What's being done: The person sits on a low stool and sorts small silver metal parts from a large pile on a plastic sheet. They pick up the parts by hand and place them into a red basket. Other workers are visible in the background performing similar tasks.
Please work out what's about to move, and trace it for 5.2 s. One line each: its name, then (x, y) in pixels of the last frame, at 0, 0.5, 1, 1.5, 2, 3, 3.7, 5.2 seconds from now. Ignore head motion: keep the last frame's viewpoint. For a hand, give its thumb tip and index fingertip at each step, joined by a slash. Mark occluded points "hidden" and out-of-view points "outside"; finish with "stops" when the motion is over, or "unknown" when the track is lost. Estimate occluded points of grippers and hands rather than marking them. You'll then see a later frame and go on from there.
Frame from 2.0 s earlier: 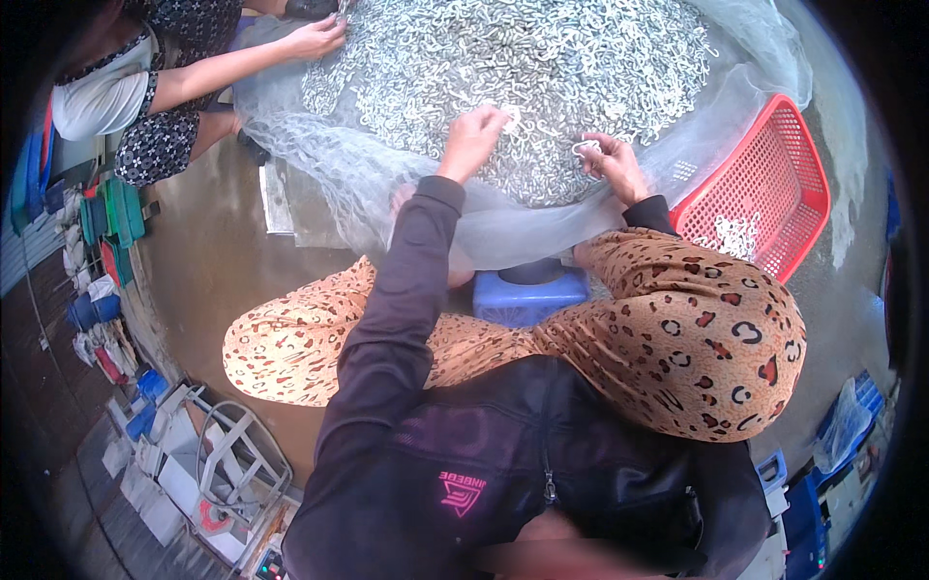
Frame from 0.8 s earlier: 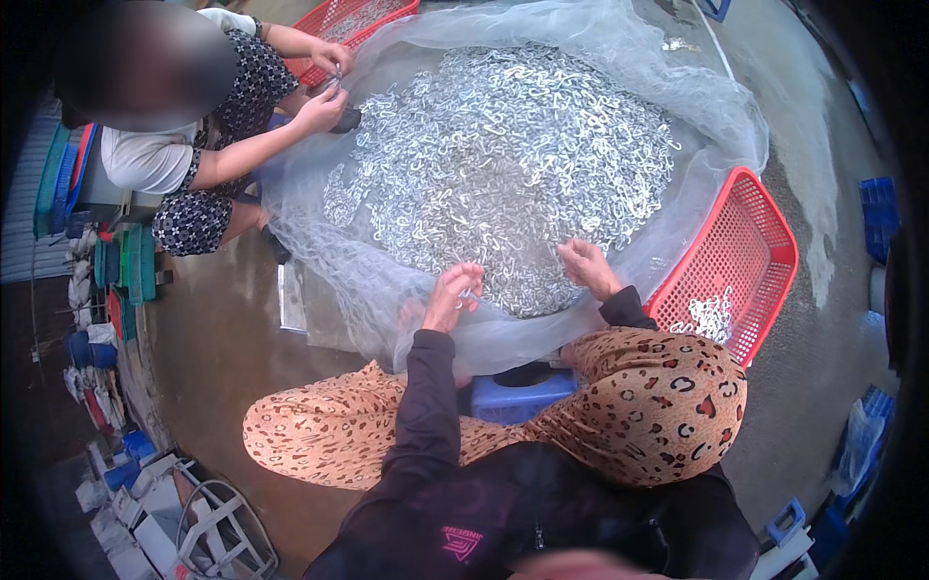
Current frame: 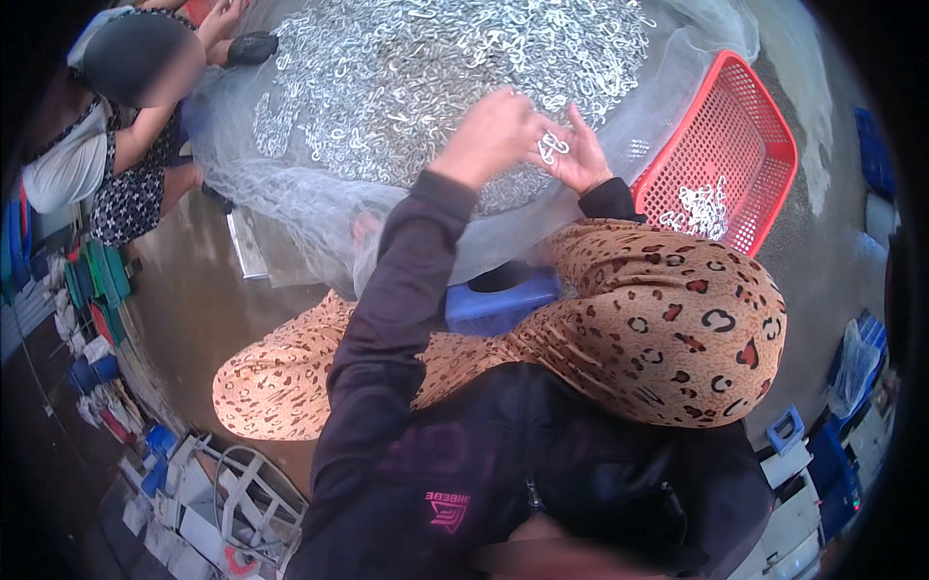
bunch of small silver metal hooks: (552, 146) (748, 185) hidden hidden hidden hidden hidden hidden
bunch of small silver metal hooks: hidden hidden hidden (570, 156) (547, 154) (570, 150) hidden (568, 158)
left hand: (534, 119)/(519, 119) (486, 158)/(482, 137) (467, 145)/(473, 130) (534, 188)/(534, 179) (505, 100)/(511, 91) (519, 163)/(518, 155) (487, 146)/(465, 149) (496, 143)/(486, 139)
right hand: (572, 104)/(524, 114) (761, 155)/(748, 163) (538, 190)/(527, 175) (572, 148)/(563, 140) (544, 149)/(536, 145) (571, 153)/(566, 139) (531, 151)/(533, 129) (563, 137)/(548, 130)

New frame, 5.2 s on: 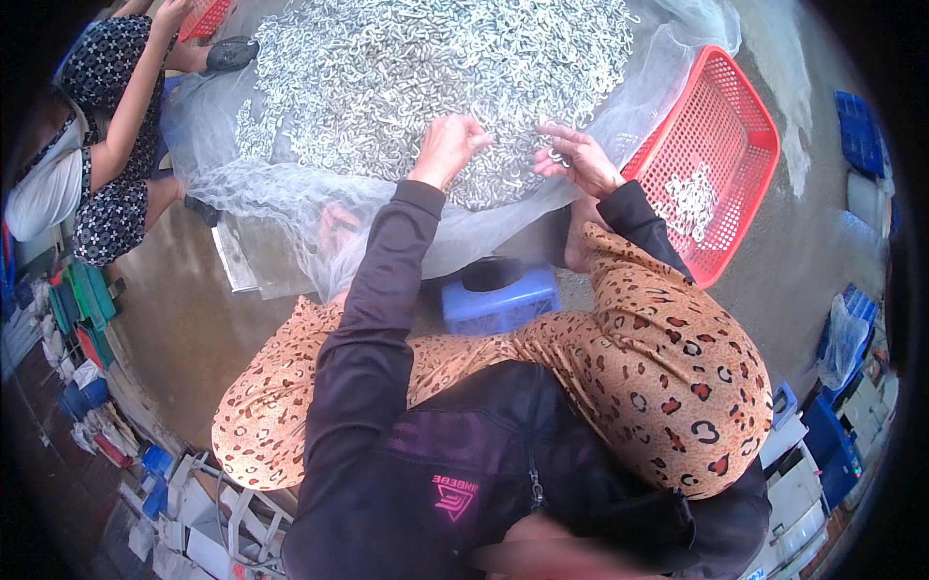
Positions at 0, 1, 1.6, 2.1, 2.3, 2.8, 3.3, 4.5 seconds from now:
bunch of small silver metal hooks: (557, 155) hidden hidden (565, 122) (551, 118) (593, 137) (735, 187) hidden
left hand: (486, 142)/(475, 139) (518, 130)/(516, 125) (497, 117)/(493, 118) (512, 90)/(505, 91) (530, 125)/(522, 126) (580, 121)/(583, 108) (519, 185)/(526, 179) (506, 108)/(498, 110)
right hand: (553, 134)/(537, 127) (535, 159)/(519, 147) (544, 137)/(525, 123) (549, 104)/(547, 102) (553, 122)/(551, 114) (611, 110)/(585, 101) (745, 164)/(730, 155) (506, 122)/(493, 115)

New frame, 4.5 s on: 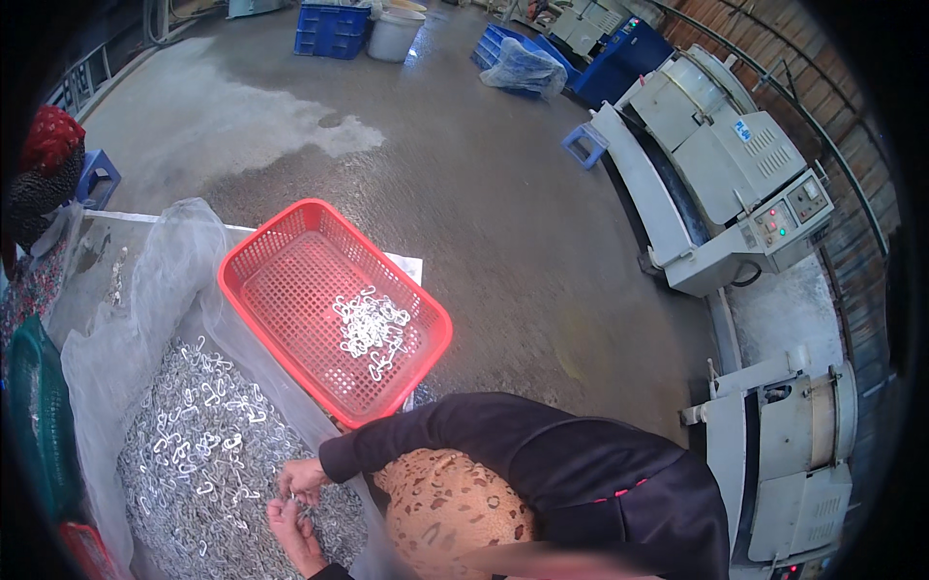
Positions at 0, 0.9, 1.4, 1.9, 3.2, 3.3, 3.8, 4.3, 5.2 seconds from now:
bunch of small silver metal hooks: (292, 497) (281, 487) (288, 509) (300, 427) (313, 489) (312, 481) (336, 484) (294, 469) (272, 474)
left hand: (281, 503)/(282, 508) (268, 508)/(262, 506) (291, 523)/(270, 515) (299, 513)/(292, 510) (297, 556)/(303, 560) (308, 553)/(301, 549) (325, 523)/(322, 532) (289, 562)/(305, 561) outside
right hand: (293, 494)/(287, 499) (274, 485)/(284, 489) (286, 507)/(286, 505) (285, 424)/(279, 426) (313, 482)/(310, 501) (309, 474)/(300, 493) (337, 485)/(336, 486) (300, 488)/(304, 477) (274, 484)/(273, 483)

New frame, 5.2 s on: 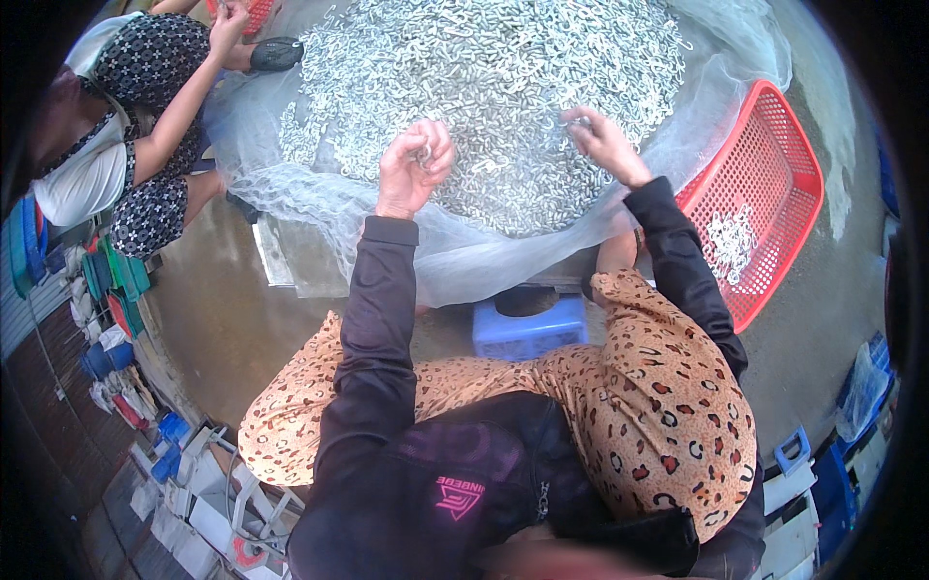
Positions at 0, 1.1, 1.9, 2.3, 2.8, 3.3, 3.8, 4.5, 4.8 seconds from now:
bunch of small silver metal hooks: (581, 126) (567, 168) (574, 160) (574, 161) (588, 168) (581, 161) (604, 151) (583, 169) (597, 180)
left hand: (423, 128)/(432, 142) (552, 170)/(546, 170) (544, 139)/(557, 149) (539, 147)/(544, 138) (545, 157)/(544, 143) (553, 181)/(545, 179) (555, 172)/(547, 177) (562, 194)/(553, 197) (561, 175)/(555, 179)
right hand: (570, 129)/(567, 126) (561, 164)/(553, 163) (581, 144)/(563, 141) (577, 150)/(564, 152) (583, 154)/(576, 156) (580, 146)/(585, 161) (591, 141)/(586, 139) (583, 155)/(585, 170) (588, 151)/(587, 167)

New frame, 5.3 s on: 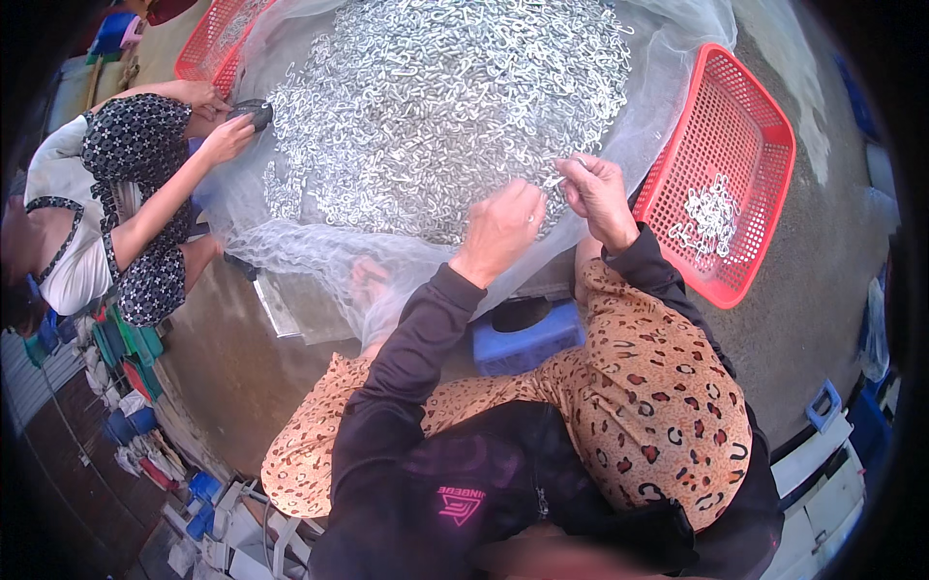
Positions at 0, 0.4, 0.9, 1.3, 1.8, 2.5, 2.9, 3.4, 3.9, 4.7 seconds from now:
bunch of small silver metal hooks: (559, 180) (553, 202) (543, 189) (537, 186) (556, 179) (522, 181) (549, 172) (568, 178) (739, 192) hidden
left hand: (540, 201)/(530, 207) (534, 222)/(520, 224) (521, 200)/(518, 200) (514, 200)/(516, 197) (488, 182)/(489, 180) (499, 194)/(489, 198) (487, 190)/(481, 187) (560, 173)/(559, 157) (406, 182)/(415, 183) (423, 240)/(393, 231)
right hand: (559, 162)/(564, 180) (555, 181)/(561, 196) (543, 176)/(547, 192) (532, 176)/(541, 194) (555, 159)/(560, 180) (513, 183)/(527, 179) (547, 175)/(540, 182) (574, 135)/(547, 149) (734, 174)/(733, 167) (764, 123)/(748, 87)

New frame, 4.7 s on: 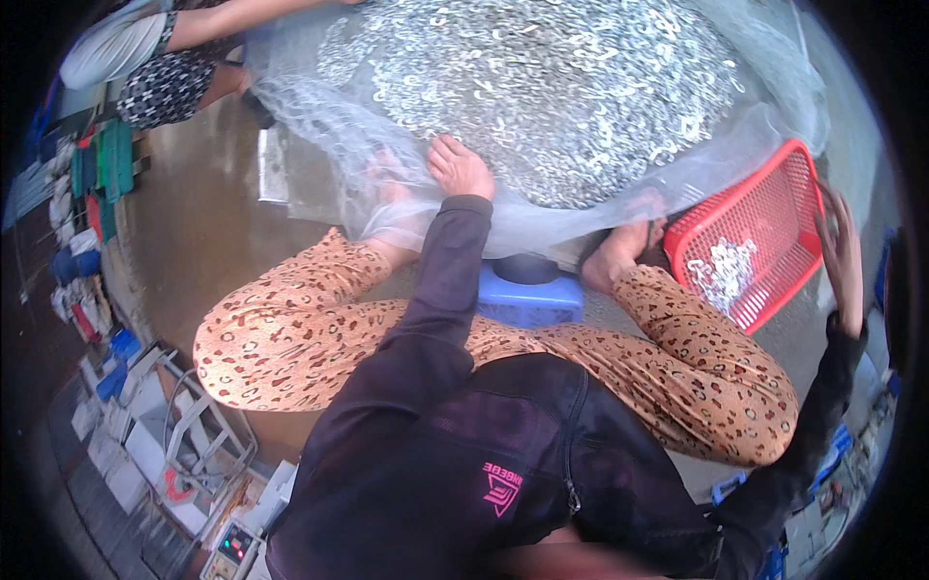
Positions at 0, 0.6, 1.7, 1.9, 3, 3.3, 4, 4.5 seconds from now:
bunch of small silver metal hooks: hidden hidden hidden hidden hidden (553, 146) (565, 133) (582, 136)
small silver metal hook: hidden hidden hidden hidden hidden hidden (524, 109) (471, 90)
left hand: (465, 156)/(440, 134) (548, 169)/(520, 144) (527, 103)/(533, 100) (521, 112)/(525, 92) (523, 158)/(506, 149) (502, 134)/(500, 129) (516, 115)/(521, 119) (465, 73)/(473, 89)
right hand: (818, 216)/(818, 184) (551, 176)/(558, 131) (578, 123)/(572, 118) (587, 112)/(579, 99) (557, 132)/(554, 119) (544, 152)/(550, 145) (566, 107)/(543, 98) (572, 101)/(569, 111)

